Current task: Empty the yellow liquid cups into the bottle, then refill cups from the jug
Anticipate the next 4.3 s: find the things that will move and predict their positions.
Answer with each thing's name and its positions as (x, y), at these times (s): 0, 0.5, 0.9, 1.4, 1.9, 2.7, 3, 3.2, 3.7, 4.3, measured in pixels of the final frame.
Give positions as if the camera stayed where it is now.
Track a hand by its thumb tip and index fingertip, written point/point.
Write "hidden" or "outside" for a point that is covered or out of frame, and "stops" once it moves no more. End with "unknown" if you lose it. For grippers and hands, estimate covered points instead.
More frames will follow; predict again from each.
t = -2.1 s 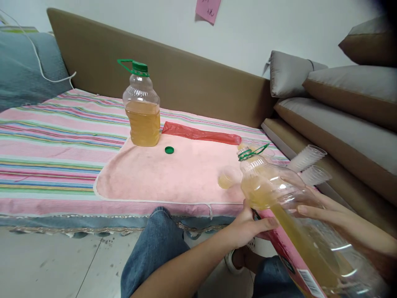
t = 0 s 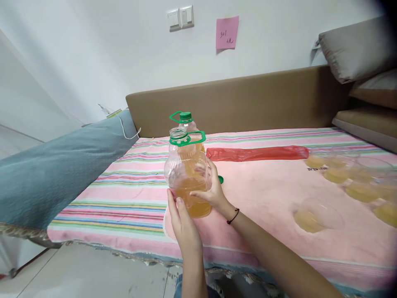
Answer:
clear plastic cup of yellow liquid: (315, 217) (315, 217) (315, 217) (319, 213) (326, 188) (300, 151) (302, 150) (306, 150) (323, 145) (323, 145)
left hand: (177, 197)/(167, 188) (182, 195)/(169, 187) (285, 222)/(270, 201) (336, 226)/(301, 193) (343, 194)/(311, 171) (310, 154)/(292, 138) (314, 154)/(294, 138) (318, 152)/(293, 136) outside outside
right hand: (189, 195)/(206, 156) (224, 188)/(235, 150) (389, 204)/(372, 189) (372, 227)/(351, 215) outside/(375, 216) outside/(373, 217) outside/(371, 216) outside/(374, 215) outside outside

